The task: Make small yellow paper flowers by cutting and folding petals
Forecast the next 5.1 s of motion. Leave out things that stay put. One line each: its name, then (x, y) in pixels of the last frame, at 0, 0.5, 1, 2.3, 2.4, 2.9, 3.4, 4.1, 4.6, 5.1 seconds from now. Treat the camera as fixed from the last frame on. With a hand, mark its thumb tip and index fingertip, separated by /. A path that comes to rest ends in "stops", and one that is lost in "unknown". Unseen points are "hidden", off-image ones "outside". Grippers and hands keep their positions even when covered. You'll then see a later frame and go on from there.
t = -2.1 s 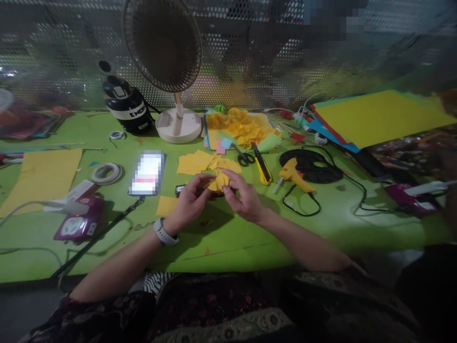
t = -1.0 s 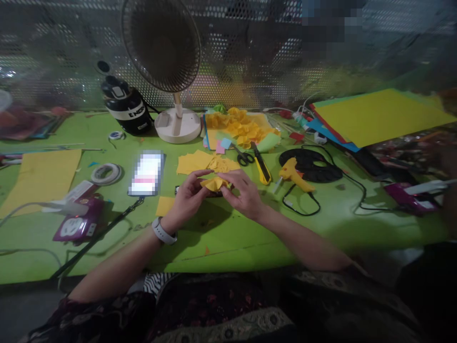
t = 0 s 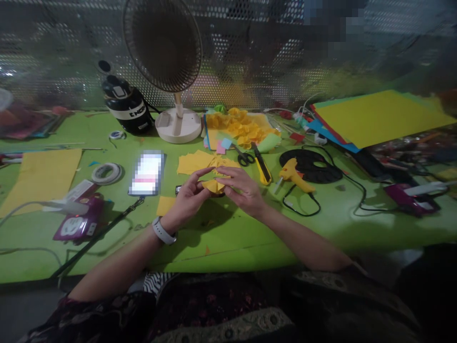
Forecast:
folded yellow paper flower: (214, 185) (212, 185) (212, 183) (213, 177) (213, 177) (213, 178) (213, 179) (221, 185) (220, 175) (221, 175)
left hand: (214, 189)/(213, 169) (211, 187)/(208, 169) (212, 186)/(209, 178) (207, 177)/(207, 176) (204, 176)/(205, 175) (205, 178)/(205, 176) (205, 177)/(205, 176) (213, 187)/(214, 181) (203, 179)/(207, 169) (205, 179)/(210, 172)
right hand: (223, 187)/(213, 183) (218, 195)/(208, 180) (222, 187)/(218, 182) (222, 187)/(220, 175) (224, 185)/(221, 174) (225, 181)/(222, 173) (223, 184)/(219, 177) (223, 188)/(217, 178) (226, 177)/(221, 172) (226, 177)/(223, 172)

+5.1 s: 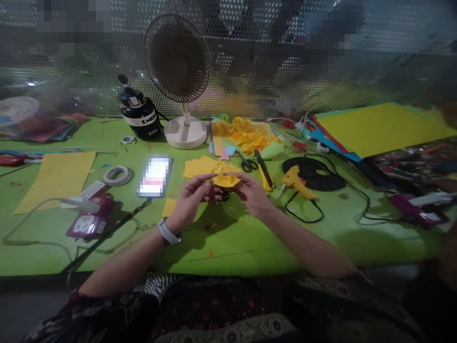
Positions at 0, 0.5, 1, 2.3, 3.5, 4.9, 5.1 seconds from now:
folded yellow paper flower: (226, 179) (226, 180) (221, 189) (222, 193) stops
left hand: (211, 183)/(215, 176) (213, 183)/(215, 178) (216, 190)/(218, 180) (213, 192)/(219, 188) (218, 207)/(228, 184) (224, 206)/(227, 191) (219, 202)/(223, 193)
right hand: (231, 182)/(227, 176) (231, 182)/(228, 176) (226, 190)/(220, 183) (228, 192)/(220, 189) (225, 212)/(220, 181) (231, 196)/(221, 186) (232, 195)/(221, 185)

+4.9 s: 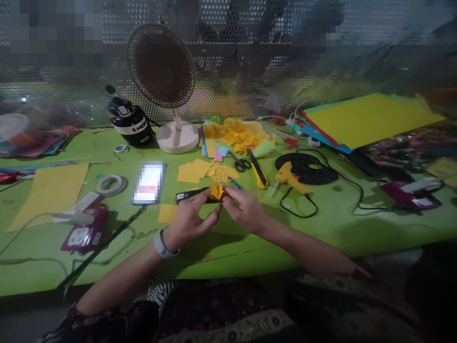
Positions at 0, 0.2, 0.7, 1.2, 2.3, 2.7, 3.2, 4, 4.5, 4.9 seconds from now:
folded yellow paper flower: (217, 191) (217, 193) (213, 196) (214, 194) (215, 192) (215, 192) (215, 190) (230, 175) (228, 198) (226, 205)
black stapler: (193, 195) (193, 195) (193, 195) (193, 195) (193, 195) (193, 195) (193, 195) (193, 195) (205, 194) (198, 171)
left hand: (217, 208)/(219, 193) (211, 204)/(215, 195) (209, 201)/(219, 189) (208, 201)/(216, 189) (206, 197)/(214, 186) (208, 199)/(215, 184) (211, 197)/(213, 179) (210, 195)/(205, 173) (201, 199)/(203, 192) (196, 177)/(192, 169)
right hand: (223, 197)/(213, 188) (224, 196)/(213, 187) (220, 206)/(216, 179) (220, 205)/(212, 179) (223, 192)/(217, 189) (223, 192)/(217, 190) (223, 190)/(220, 188) (237, 179)/(237, 179) (239, 195)/(240, 197) (235, 201)/(235, 205)

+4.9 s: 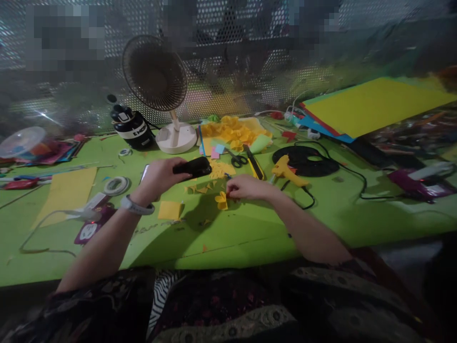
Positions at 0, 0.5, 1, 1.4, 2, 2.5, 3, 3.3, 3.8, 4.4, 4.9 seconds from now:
black stapler: (193, 169) (191, 150) (187, 150) stops
small yellow paper square: (169, 211) (169, 211) (169, 211) (169, 211) (171, 214) (172, 219) (165, 208) (164, 205) (180, 186) (179, 186) (172, 186)
black-handled scissors: (236, 158) (236, 158) (236, 158) (236, 158) (236, 158) (232, 158) (233, 161) (233, 163) (231, 160) (204, 189) (204, 190)
left hand: (191, 174)/(188, 167) (192, 154)/(190, 148) (190, 152)/(189, 145) (177, 182)/(175, 173) (169, 215)/(169, 208) (175, 215)/(170, 214) (166, 208)/(162, 209) (166, 207)/(161, 207) (182, 191)/(178, 189) (186, 189)/(187, 189) (185, 188)/(187, 192)
right hand: (230, 196)/(230, 199) (227, 197)/(226, 200) (220, 198)/(222, 201) (231, 187)/(232, 187) (234, 165)/(237, 162) (232, 164)/(237, 162) (233, 167)/(239, 168) (235, 171)/(241, 176) (233, 168)/(240, 166) (207, 199)/(214, 193) (207, 199)/(213, 195)

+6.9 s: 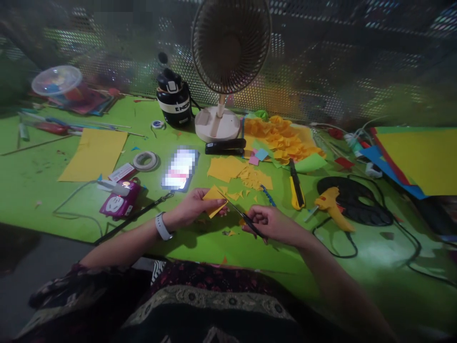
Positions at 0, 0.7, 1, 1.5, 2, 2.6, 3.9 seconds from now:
black-handled scissors: (243, 216) (245, 215) (244, 216) (244, 216) (243, 217) (243, 216) (282, 192)
left hand: (226, 202)/(224, 207) (221, 194)/(222, 201) (223, 199)/(222, 205) (223, 200)/(222, 207) (224, 202)/(227, 203) (224, 203)/(227, 205) (221, 205)/(221, 198)
right hand: (239, 230)/(250, 226) (241, 229)/(253, 225) (240, 230)/(252, 225) (241, 229)/(251, 226) (240, 229)/(250, 226) (239, 228)/(251, 227) (275, 191)/(280, 194)

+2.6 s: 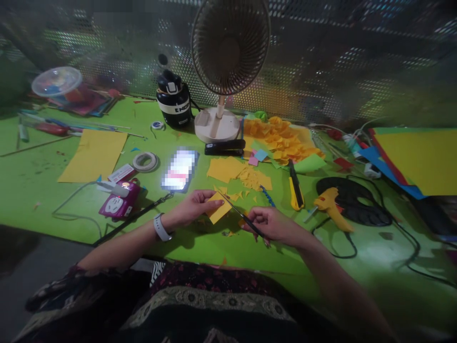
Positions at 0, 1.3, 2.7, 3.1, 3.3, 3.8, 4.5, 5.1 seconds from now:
small yellow paper square: (218, 207) hidden hidden hidden hidden (203, 196) stops
black-handled scissors: (243, 216) (281, 193) (286, 188) stops
blue-handled quilling tool: (268, 196) (268, 196) (267, 193) (277, 195) (279, 197) (276, 196) (272, 205) (268, 204)
thin yellow paper strip: hidden (232, 208) (236, 198) (238, 199) (240, 207) (243, 208) (240, 200) (248, 198)
left hand: (223, 203)/(226, 206) (220, 206)/(221, 199) (233, 199)/(233, 199) (235, 200)/(234, 199) (238, 205)/(236, 205) (240, 211)/(239, 211) (236, 203)/(237, 194) (246, 195)/(247, 198)
right hand: (238, 229)/(251, 227) (275, 192)/(279, 195) (268, 198)/(269, 190) (275, 194)/(272, 189) (279, 196)/(274, 191) (257, 201)/(263, 201) (253, 206)/(250, 208) (252, 203)/(251, 207)

